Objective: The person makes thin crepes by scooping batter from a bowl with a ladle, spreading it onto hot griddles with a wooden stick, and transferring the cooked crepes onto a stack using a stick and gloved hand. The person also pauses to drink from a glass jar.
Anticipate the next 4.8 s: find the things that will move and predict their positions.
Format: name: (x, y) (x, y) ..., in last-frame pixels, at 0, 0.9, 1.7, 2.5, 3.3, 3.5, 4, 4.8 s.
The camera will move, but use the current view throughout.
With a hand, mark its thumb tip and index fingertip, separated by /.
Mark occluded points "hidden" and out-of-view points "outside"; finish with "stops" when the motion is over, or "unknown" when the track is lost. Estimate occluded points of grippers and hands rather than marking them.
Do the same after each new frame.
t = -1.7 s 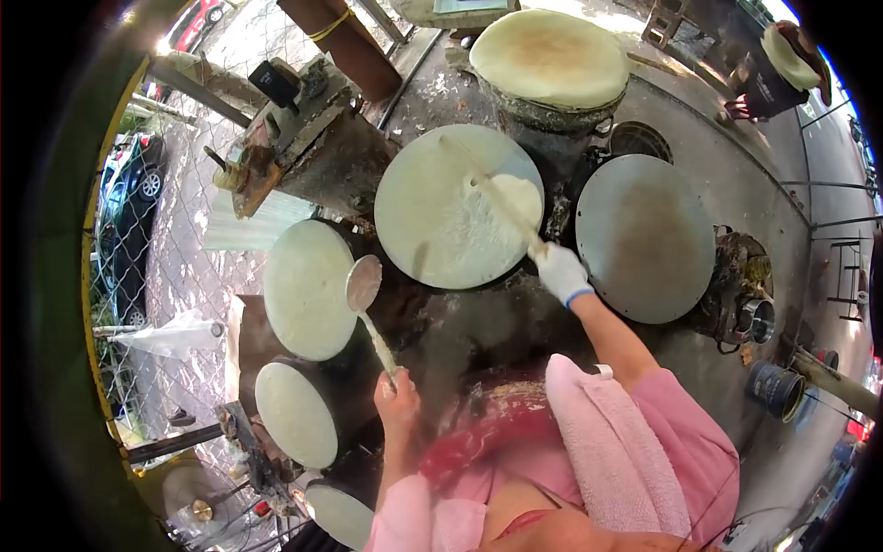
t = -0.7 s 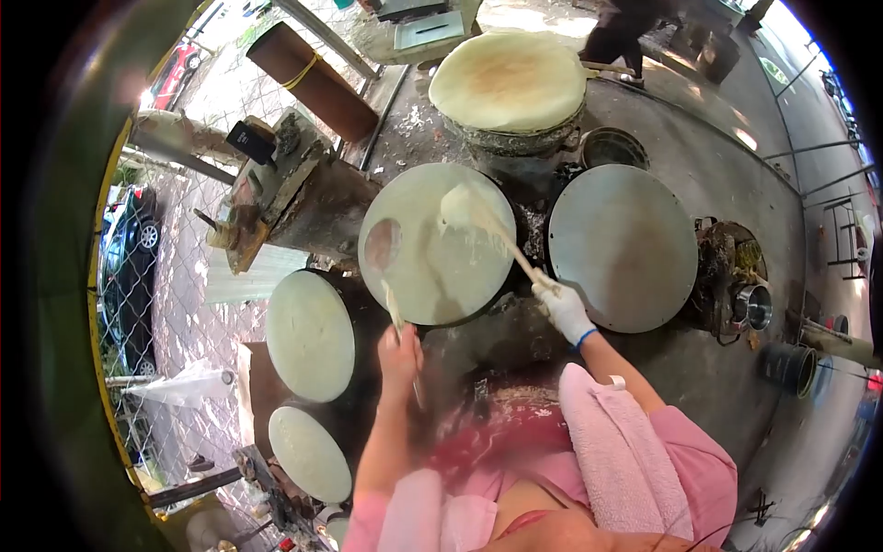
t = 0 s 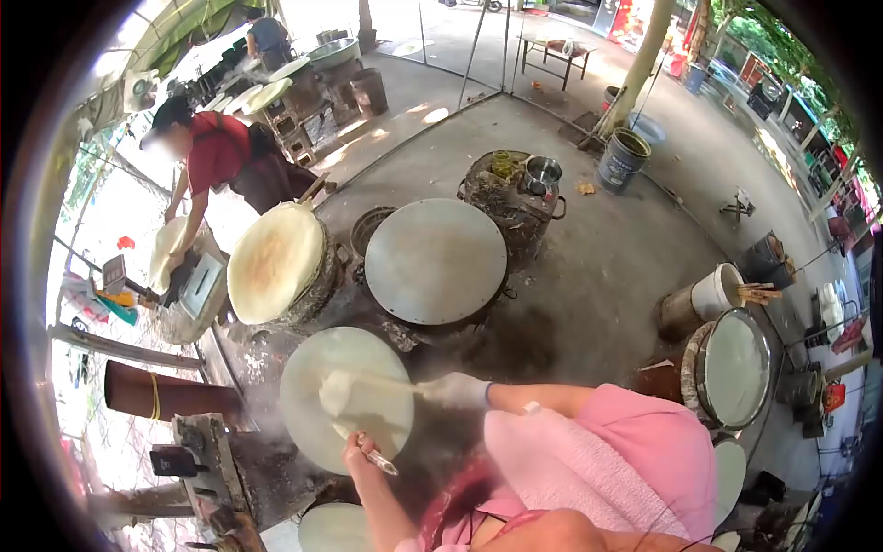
metal ladle: (348, 431) (410, 222) (326, 309) (393, 330) (425, 332) (429, 348) (411, 307) (420, 349)
wooden spreading stick: (393, 385) (465, 211) (454, 212) (429, 226) (431, 243) (429, 226) (433, 233) (429, 315)
left hand: (348, 431)/(358, 434) (413, 233)/(427, 243) (379, 339)/(373, 337) (442, 334)/(446, 336) (476, 326)/(482, 328) (477, 346)/(485, 348) (445, 324)/(443, 332) (472, 370)/(470, 374)
right hand: (426, 396)/(418, 389) (514, 251)/(510, 240) (494, 235)/(491, 235) (479, 220)/(472, 224) (476, 213)/(469, 221) (465, 201)/(454, 206) (464, 208)/(454, 213) (471, 323)/(477, 329)

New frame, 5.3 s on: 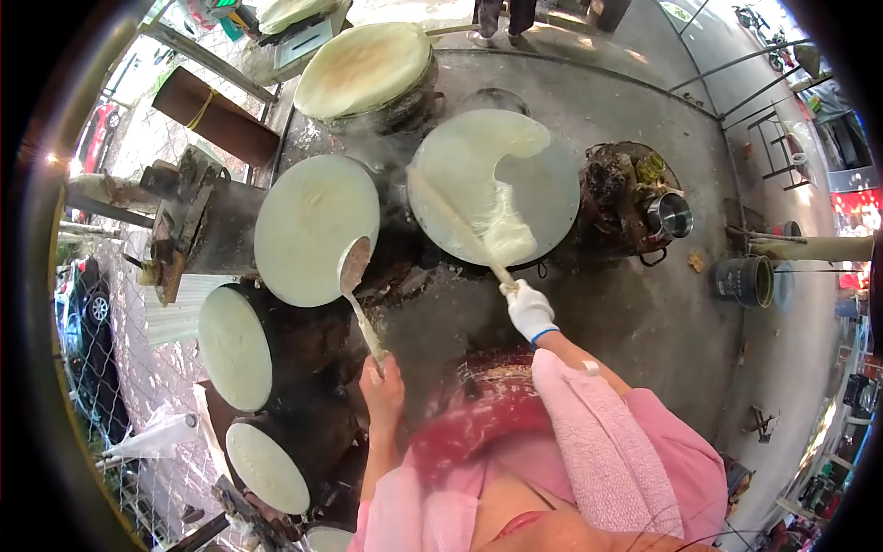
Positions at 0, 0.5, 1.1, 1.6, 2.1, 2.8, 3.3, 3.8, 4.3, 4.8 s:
metal ladle: (356, 301) (421, 285) (466, 265) (523, 212) (502, 214) (478, 220) (459, 209) (717, 256) (791, 274) (770, 258)
wooden spreading stick: (466, 235) (555, 219) (530, 133) (580, 199) (574, 190) (546, 243) (507, 268) (757, 251) (804, 260) (796, 256)
left hand: (389, 355)/(392, 362) (460, 343)/(464, 350) (506, 324)/(503, 326) (540, 245)/(541, 254) (518, 238)/(519, 244) (496, 228)/(495, 234) (440, 238)/(460, 237) (713, 272)/(714, 276) (764, 291)/(762, 285) (658, 183)/(645, 154)
right hand: (506, 285)/(518, 291) (581, 254)/(586, 260) (581, 160)/(584, 144) (605, 253)/(596, 247) (607, 238)/(598, 230) (549, 284)/(544, 273) (554, 302)/(548, 291) (747, 326)/(735, 303) (787, 318)/(782, 306) (775, 296)/(770, 289)

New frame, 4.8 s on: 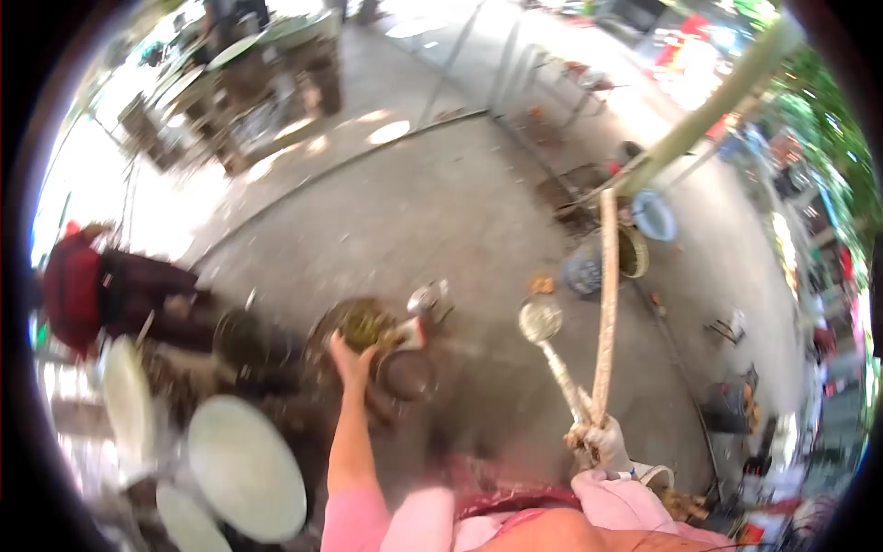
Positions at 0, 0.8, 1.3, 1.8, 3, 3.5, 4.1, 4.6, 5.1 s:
metal ladle: (556, 359) (550, 341) (610, 367) (654, 381) (664, 391) (660, 369) hidden hidden hidden
wooden spreading stick: (607, 310) (605, 297) (650, 320) (692, 353) (702, 364) (700, 360) (706, 356) (704, 344) (705, 330)
glass jar of tea: (362, 328) (358, 328) (446, 338) (744, 467) (791, 505) (796, 518) hidden hidden hidden
left hand: (373, 348)/(338, 331) (377, 328)/(342, 317) (492, 364)/(443, 304) (758, 480)/(777, 417) (804, 505)/(816, 492) unknown
right hand: (578, 430)/(578, 400) (570, 416)/(571, 388) (624, 425)/(618, 408) (664, 436)/(657, 414) (666, 448)/(661, 440) (659, 455)/(655, 445) (661, 460)/(657, 451) (655, 460)/(652, 450) (654, 460)/(650, 445)

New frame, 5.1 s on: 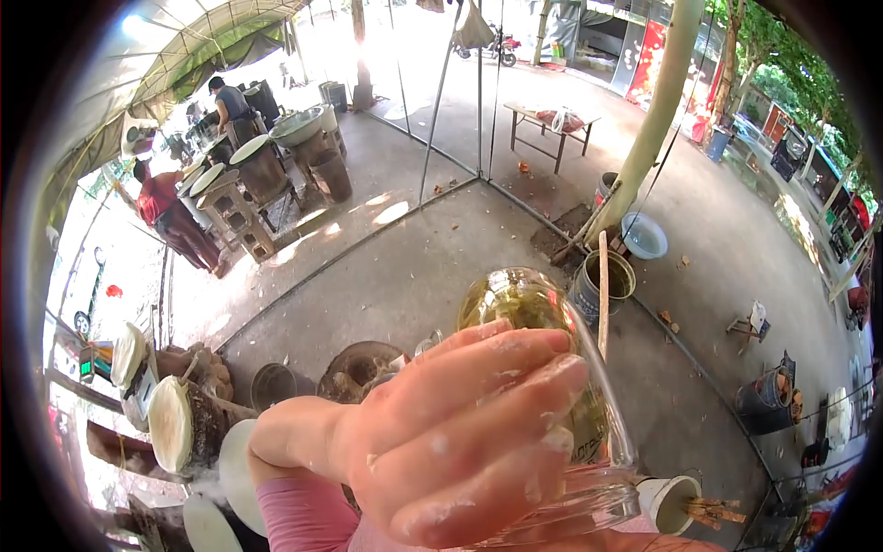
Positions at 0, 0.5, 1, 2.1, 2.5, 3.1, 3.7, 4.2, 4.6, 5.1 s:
metal ladle: hidden hidden (515, 357) (483, 364) (482, 364) (473, 360) (464, 353) stops
wooden spreading stick: (603, 301) (585, 291) (555, 316) (514, 314) (506, 311) (500, 306) (491, 301) stops
glass jar of tea: (541, 400) (463, 367) (322, 319) (363, 363) stops
small steel pot: (392, 393) (392, 393) (392, 393) (392, 393) (390, 388) (331, 384) (321, 370) (323, 366) stops
left hand: (570, 470)/(568, 441) (470, 427)/(441, 386) (344, 331)/(296, 278) (365, 398)/(358, 391) (400, 414)/(401, 418) (344, 415)/(350, 419) (326, 392)/(330, 397) (328, 388)/(330, 397) (327, 386)/(325, 393) (324, 383)/(321, 389)
right hand: (578, 432)/(577, 421) (564, 425)/(563, 415) (537, 418)/(539, 403) (512, 416)/(513, 409) (514, 411)/(516, 393) (506, 412)/(506, 396) (494, 402)/(496, 398) stops

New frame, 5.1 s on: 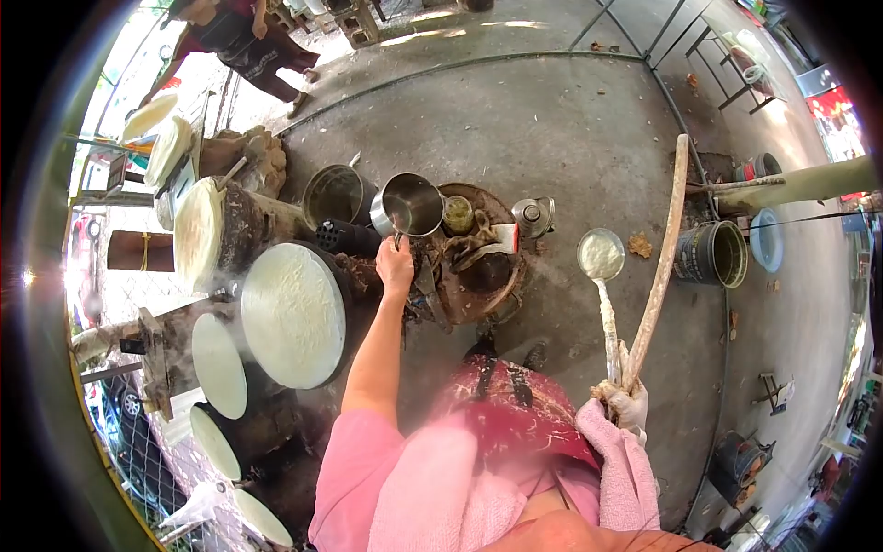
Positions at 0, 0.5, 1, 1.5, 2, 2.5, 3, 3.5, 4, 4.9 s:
metal ladle: (606, 301) (610, 306) (608, 314) (533, 344) (302, 482) (273, 543) outside outside (248, 549) (205, 507)
wooden spreading stick: (668, 265) (662, 261) (665, 267) (573, 292) (264, 471) (253, 489) (236, 465) (224, 496) (217, 492) (125, 248)
small steel pot: (407, 207) (425, 223) (481, 265) (481, 276) (481, 276) hidden hidden hidden hidden hidden
thin round crepe: (215, 442) (215, 442) (215, 442) (215, 442) (215, 442) (215, 442) (215, 442) (215, 442) (214, 444) (158, 250)
left hand: (404, 234)/(396, 238) (416, 260)/(420, 267) (473, 296)/(467, 304) (473, 348)/(481, 345) (328, 477)/(330, 465) (284, 547)/(282, 541) outside outside outside/(252, 551) (212, 514)/(210, 507)
right hand: (608, 384)/(610, 367) (600, 389)/(611, 362) (591, 400)/(610, 363) (561, 432)/(561, 403) (359, 516)/(348, 497) (273, 490)/(261, 472) (244, 463)/(238, 450) (235, 495)/(231, 484) (217, 481)/(211, 480) (139, 273)/(137, 254)

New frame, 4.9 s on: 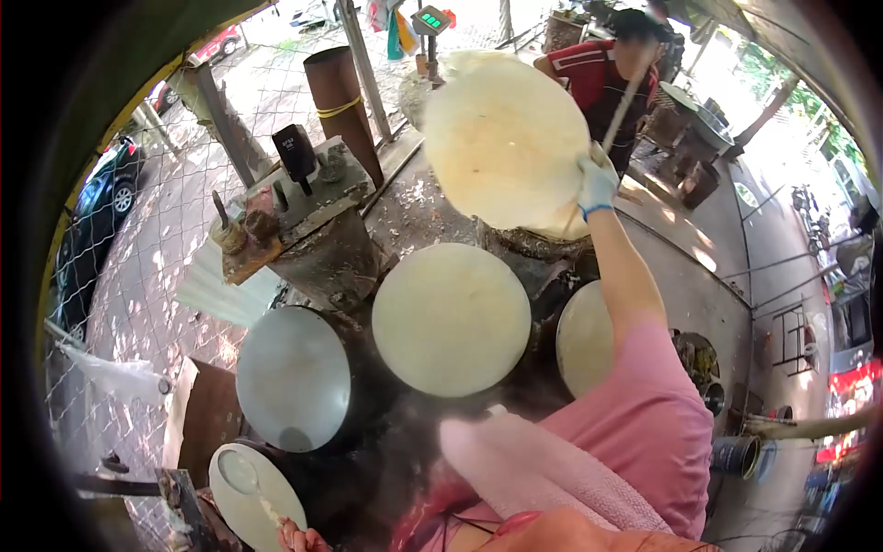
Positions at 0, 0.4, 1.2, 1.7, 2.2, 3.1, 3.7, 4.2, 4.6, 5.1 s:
metal ladle: (259, 497) (301, 514) outside outside outside outside outside outside outside outside
wooden spreading stick: (613, 131) (623, 178) outside outside outside outside outside outside hidden outside
thin round crepe: (506, 144) (539, 188) hidden hidden hidden hidden hidden hidden hidden hidden
left hand: (274, 517)/(274, 503) (320, 547)/(314, 529) outside outside outside outside outside outside outside outside
right hand: (578, 157)/(591, 145) (595, 207)/(601, 207) outside outside outside outside outside outside unknown

